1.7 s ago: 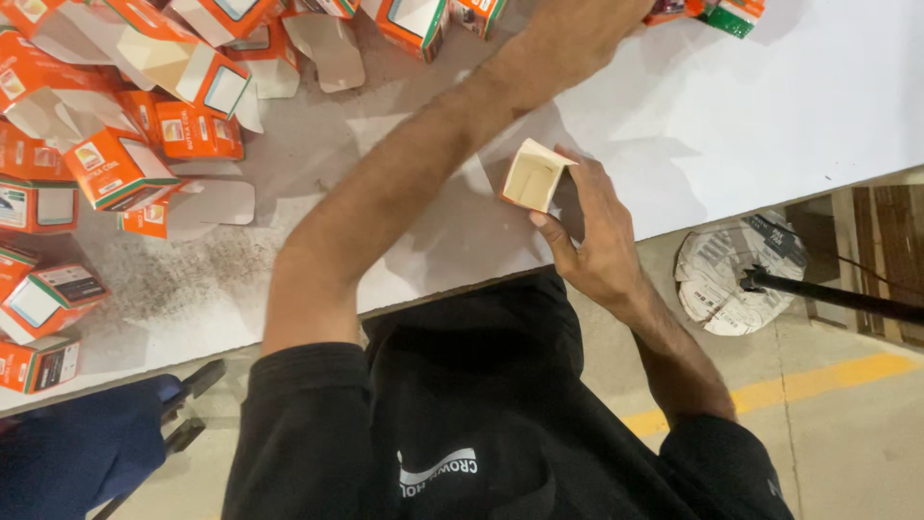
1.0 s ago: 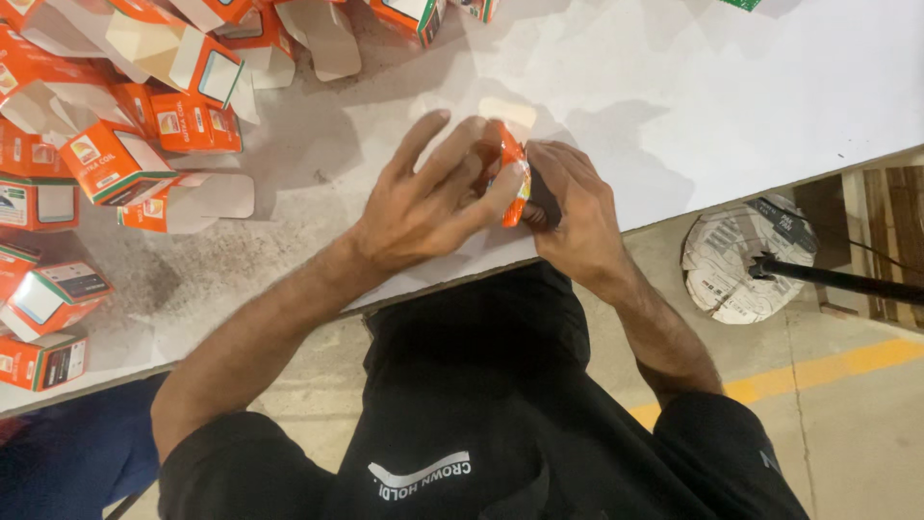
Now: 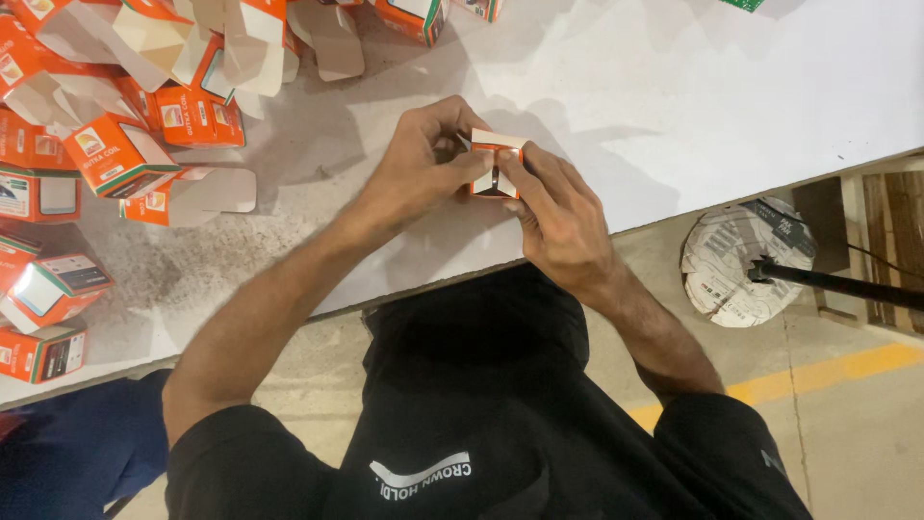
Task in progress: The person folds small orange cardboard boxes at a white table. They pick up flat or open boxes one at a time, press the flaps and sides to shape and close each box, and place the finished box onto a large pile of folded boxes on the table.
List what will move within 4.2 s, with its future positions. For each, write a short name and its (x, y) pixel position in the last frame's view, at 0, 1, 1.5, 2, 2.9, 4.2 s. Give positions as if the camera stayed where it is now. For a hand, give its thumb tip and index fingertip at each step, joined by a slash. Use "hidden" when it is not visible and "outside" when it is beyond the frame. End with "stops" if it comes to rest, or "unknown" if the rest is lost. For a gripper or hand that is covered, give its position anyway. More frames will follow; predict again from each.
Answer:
small orange cardboard box: (495, 166) (657, 64) (758, 37) stops
small orange cardboard box: hidden hidden (609, 115) (569, 147) (509, 161) (513, 174)
orange plastic packet: hidden hidden hidden (633, 39) (513, 163) hidden
left hand: (487, 155)/(490, 144) (406, 59)/outside unknown
right hand: (507, 200)/(508, 160) (566, 141)/(640, 77) (581, 146)/(643, 77) (550, 179)/(595, 130) (504, 204)/(548, 145) (502, 195)/(554, 166)

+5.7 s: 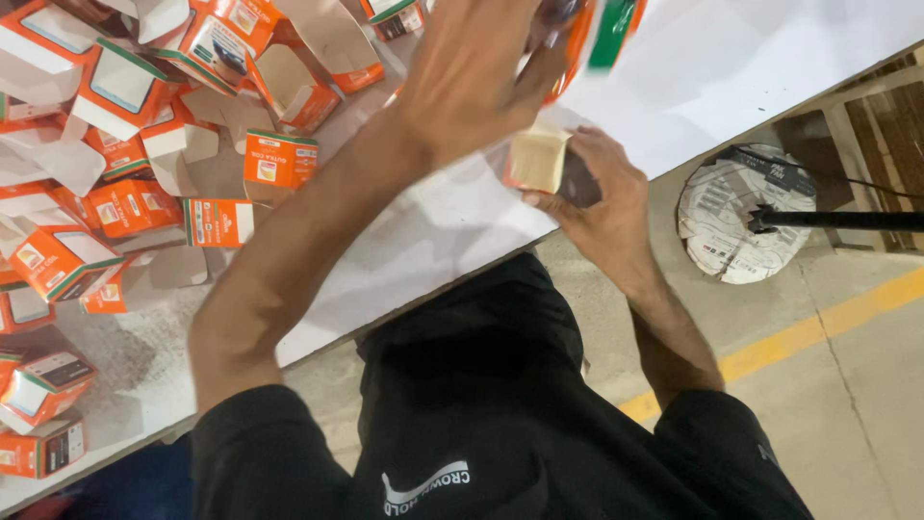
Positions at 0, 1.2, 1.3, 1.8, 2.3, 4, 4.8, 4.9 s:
small orange cardboard box: (537, 159) (446, 195) (445, 197) (453, 206) (455, 197) hidden hidden hidden
small orange cardboard box: hidden hidden hidden hidden hidden (404, 324) (411, 204) (414, 199)
orange plastic packet: (589, 40) (438, 194) (438, 198) hidden hidden hidden hidden hidden
left hand: (512, 106)/(531, 44) (441, 203)/(446, 172) (424, 203)/(445, 173) (447, 232)/(445, 202) (448, 223)/(429, 225) (110, 110)/(31, 64) (406, 217)/(404, 195) (406, 191)/(379, 165)
right hand: (524, 196)/(555, 140) (455, 227)/(457, 189) (456, 228)/(457, 192) (464, 220)/(484, 192) (460, 221)/(478, 178) (411, 305)/(398, 246) (425, 237)/(417, 175) (429, 234)/(424, 169)

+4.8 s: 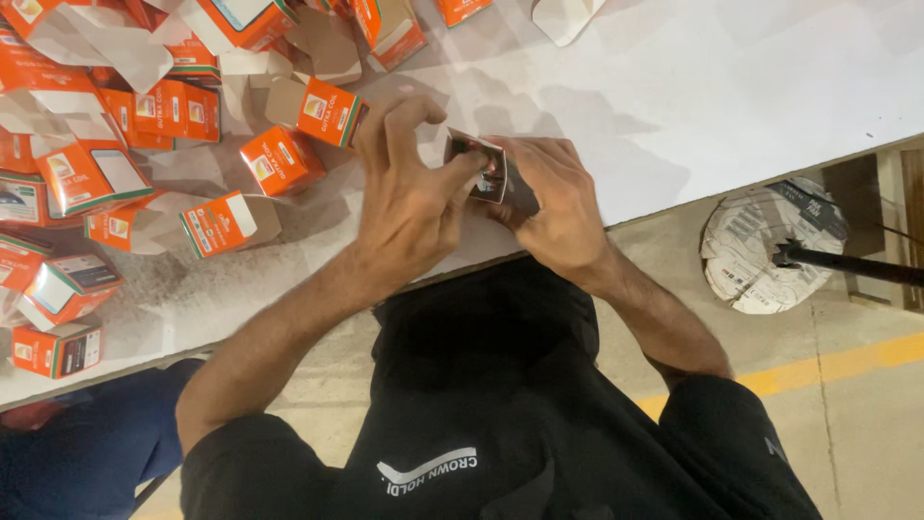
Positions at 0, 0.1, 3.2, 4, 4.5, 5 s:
small orange cardboard box: hidden hidden (517, 172) (492, 144) (478, 147) (487, 153)
orange plastic packet: hidden hidden (388, 58) (495, 150) (473, 141) (490, 147)
left hand: (467, 182)/(473, 158) (473, 155)/(453, 121) (483, 92)/(429, 63) (484, 166)/(475, 136) (479, 151)/(475, 130) (481, 147)/(472, 137)
right hand: (480, 207)/(490, 140) (483, 204)/(497, 135) (500, 204)/(525, 133) (478, 201)/(504, 127) (490, 194)/(499, 137) (491, 193)/(505, 151)

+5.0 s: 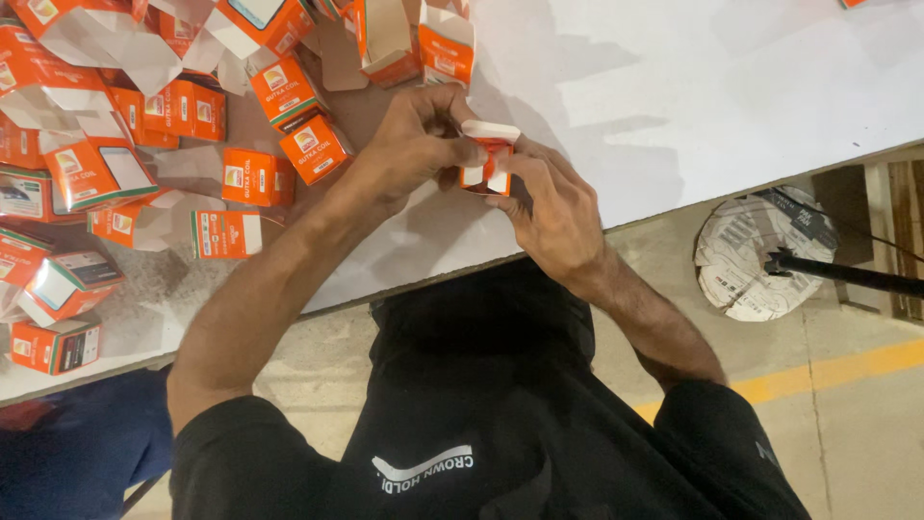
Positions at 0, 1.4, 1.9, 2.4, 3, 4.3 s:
small orange cardboard box: (488, 159) (133, 98) hidden hidden hidden hidden
small orange cardboard box: hidden (341, 134) (470, 173) (484, 174) (478, 162) (486, 163)
orange plastic packet: hidden hidden hidden (485, 73) (473, 161) hidden
left hand: (482, 152)/(474, 142) (217, 144)/(179, 118) unknown
right hand: (491, 198)/(506, 157) (392, 148)/(356, 106) (450, 207)/(464, 127) (482, 204)/(492, 137) (486, 197)/(501, 134) (510, 190)/(515, 153)

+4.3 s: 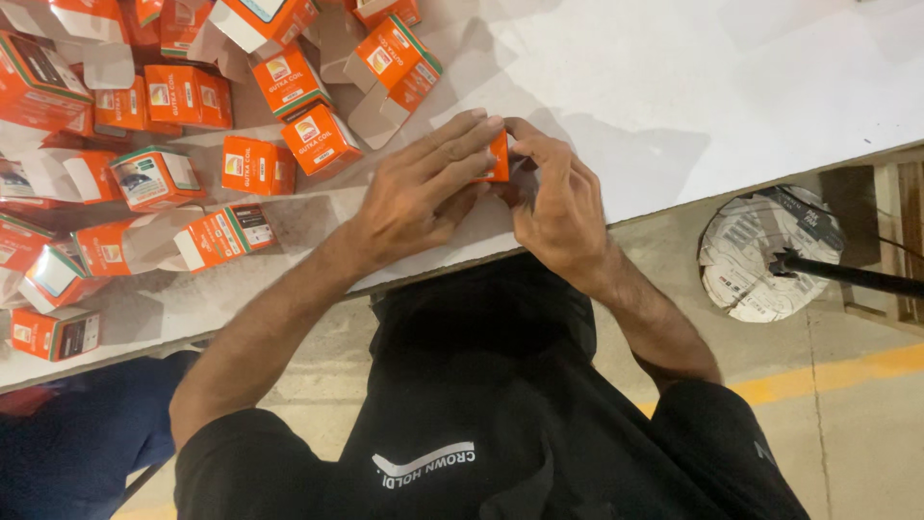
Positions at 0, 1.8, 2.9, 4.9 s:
small orange cardboard box: hidden (533, 144) (501, 155) (279, 6)
orange plastic packet: hidden outside (503, 154) hidden
left hand: (481, 194)/(484, 159) (533, 14)/outside (498, 151)/(495, 124) (369, 85)/(364, 40)
right hand: (516, 184)/(522, 146) (509, 176)/(539, 115) (493, 191)/(512, 121) (539, 58)/(500, 1)

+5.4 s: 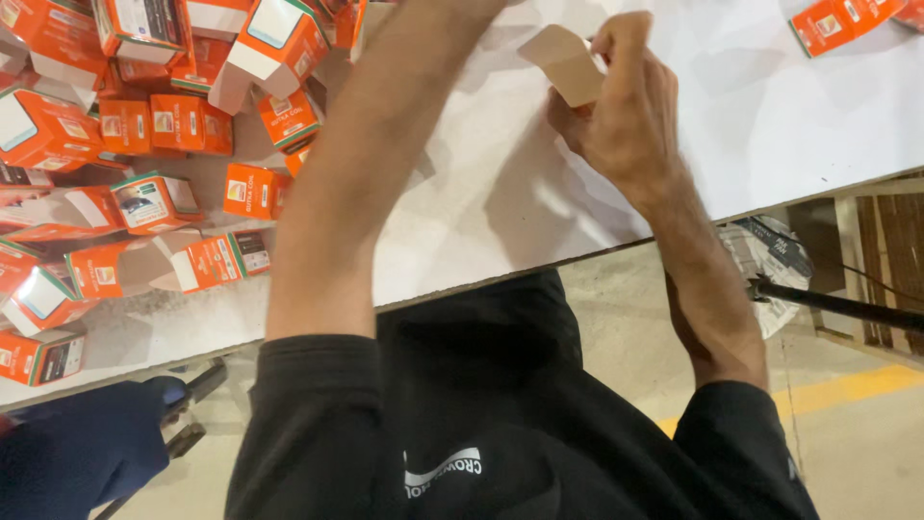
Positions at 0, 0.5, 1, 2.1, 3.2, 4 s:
small orange cardboard box: (567, 68) (531, 135) (500, 164) (480, 162) (483, 168) hidden
small orange cardboard box: hidden (378, 38) (378, 38) (378, 38) (378, 38) (428, 81)
orange plastic packet: hidden (537, 17) (510, 186) (473, 166) hidden hidden
left hand: (500, 71)/(511, 28) (516, 96)/(520, 38) (490, 201)/(491, 176) (455, 168)/(480, 139) (472, 210)/(476, 190) outside
right hand: (548, 94)/(599, 35) (517, 184)/(542, 117) (490, 197)/(501, 136) (510, 201)/(489, 145) (506, 196)/(518, 157) (402, 98)/(432, 26)

